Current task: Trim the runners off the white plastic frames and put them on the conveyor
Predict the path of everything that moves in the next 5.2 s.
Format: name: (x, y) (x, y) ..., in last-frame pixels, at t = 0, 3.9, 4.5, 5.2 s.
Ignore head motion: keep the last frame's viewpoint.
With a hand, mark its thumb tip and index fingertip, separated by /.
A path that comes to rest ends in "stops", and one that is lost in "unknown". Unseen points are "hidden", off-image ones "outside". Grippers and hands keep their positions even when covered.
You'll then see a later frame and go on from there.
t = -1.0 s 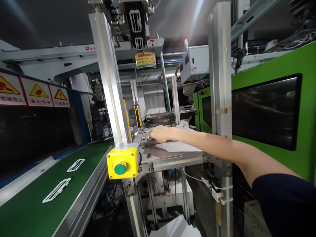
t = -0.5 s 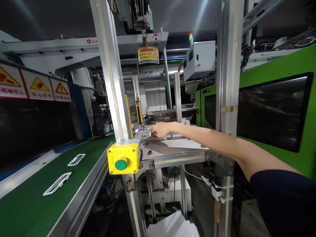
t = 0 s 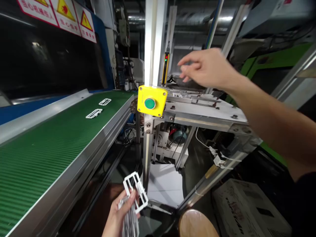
stack of white plastic frames: (132, 211) outside hidden hidden

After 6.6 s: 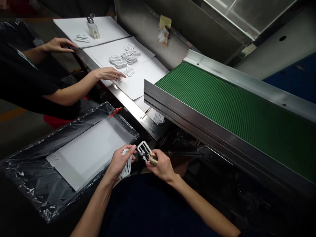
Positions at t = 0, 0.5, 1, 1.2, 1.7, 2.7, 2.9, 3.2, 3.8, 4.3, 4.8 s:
stack of white plastic frames: (126, 164) (127, 170) (126, 166) (135, 171) (135, 152) (132, 171) (128, 179) (125, 180) (126, 177) (128, 177) (130, 176)
wooden-handled cutting pliers: (150, 158) (160, 150) (159, 147) (166, 140) (161, 149) (153, 160) (148, 166) (148, 165) (152, 178) stops
white plastic frame: (144, 150) (144, 159) (136, 146) (143, 145) (151, 171) (141, 186) (141, 195) stops
left hand: (137, 147)/(136, 149) (138, 154)/(135, 154) (128, 149)/(126, 148) (136, 153)/(134, 153) (148, 152)/(146, 155) (145, 172)/(142, 176) (141, 177)/(138, 183) (138, 178)/(135, 184) (138, 175)/(134, 181) (140, 175)/(136, 181) (141, 174)/(138, 180)
right hand: (149, 162)/(151, 155) (152, 158)/(155, 158) (147, 157)/(151, 154) (152, 146)/(156, 146) (153, 161)/(156, 155) (145, 180)/(149, 170) (140, 183)/(144, 174) (145, 178)/(142, 168) (162, 182)/(156, 172) (162, 181)/(160, 171) (161, 176)/(164, 174)

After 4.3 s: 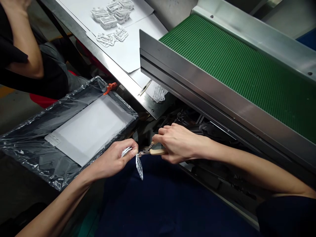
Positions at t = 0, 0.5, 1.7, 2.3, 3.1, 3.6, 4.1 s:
stack of white plastic frames: (126, 151) (128, 150) (131, 167) (133, 166) (133, 158) (129, 152) (125, 145)
wooden-handled cutting pliers: (150, 151) (151, 149) (157, 148) (158, 145) hidden hidden (158, 110)
white plastic frame: (139, 167) (139, 166) (138, 166) (138, 164) (138, 158) hidden hidden
left hand: (139, 149)/(136, 155) (140, 148)/(137, 154) (136, 148)/(148, 149) (136, 145)/(148, 146) (141, 142)/(140, 143) (136, 134)/(137, 135) (132, 126)/(132, 130)

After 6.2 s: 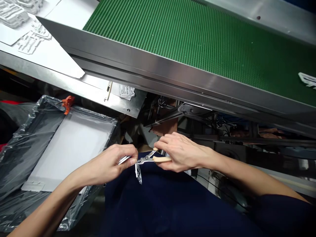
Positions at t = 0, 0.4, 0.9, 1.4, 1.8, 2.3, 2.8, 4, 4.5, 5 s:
stack of white plastic frames: (124, 159) (130, 160) (129, 157) (126, 168) (126, 172) (127, 176) (127, 171) (118, 162) (104, 164) (100, 151)
wooden-handled cutting pliers: (152, 157) (155, 158) (157, 149) (159, 148) (154, 151) (155, 153) (156, 143) hidden (129, 92) (141, 131)
white plastic frame: (138, 172) (142, 173) (141, 172) (134, 166) (134, 171) (133, 174) (133, 168) (121, 159) hidden hidden
white plastic frame: hidden hidden hidden hidden hidden hidden hidden hidden (120, 92) (127, 140)
left hand: (137, 160)/(133, 167) (141, 160)/(136, 167) (143, 159)/(140, 160) (131, 153)/(140, 148) (131, 156)/(141, 153) (131, 159)/(143, 156) (130, 152)/(142, 150) (119, 147)/(116, 144) (103, 146)/(103, 145) (115, 132)/(117, 131)
right hand: (160, 164)/(160, 153) (164, 163)/(166, 152) (165, 155)/(170, 152) (163, 156)/(163, 145) (159, 157)/(158, 145) (160, 159)/(162, 151) (157, 151)/(163, 148) unknown

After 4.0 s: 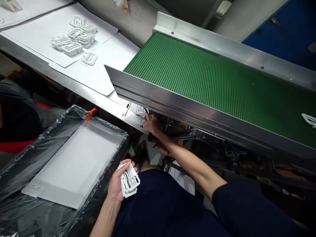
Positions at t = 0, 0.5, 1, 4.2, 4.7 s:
stack of white plastic frames: (129, 180) (116, 180) (118, 167) hidden hidden
wooden-handled cutting pliers: hidden (147, 113) (156, 152) hidden hidden
white plastic frame: hidden (140, 112) (143, 159) hidden hidden
left hand: (132, 163)/(129, 160) (118, 161)/(118, 159) (134, 150)/(135, 148) unknown

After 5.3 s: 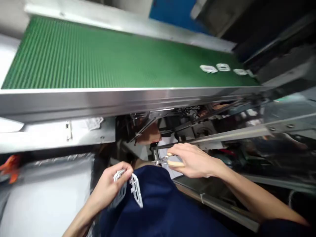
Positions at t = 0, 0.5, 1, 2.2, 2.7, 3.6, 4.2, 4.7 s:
stack of white plastic frames: (119, 184) (114, 201) (121, 197) (124, 203) (119, 205) (121, 205) (121, 206) (116, 202)
wooden-handled cutting pliers: (167, 161) (142, 172) (145, 172) (133, 180) (136, 150) (135, 167) (134, 164) (107, 125)
white plastic frame: (136, 190) (132, 203) (137, 202) (133, 196) (123, 196) (127, 199) (126, 200) (119, 193)
left hand: (133, 171)/(130, 178) (126, 181)/(126, 188) (133, 181)/(132, 188) (128, 186)/(130, 176) (109, 190)/(121, 177) (116, 191)/(128, 180) (115, 192)/(126, 179) (106, 191)/(110, 179)
right hand: (173, 164)/(172, 156) (150, 172)/(147, 166) (155, 167)/(152, 166) (128, 207)/(133, 184) (131, 157)/(137, 155) (142, 171)/(138, 162) (138, 167)/(141, 161) (102, 126)/(110, 128)

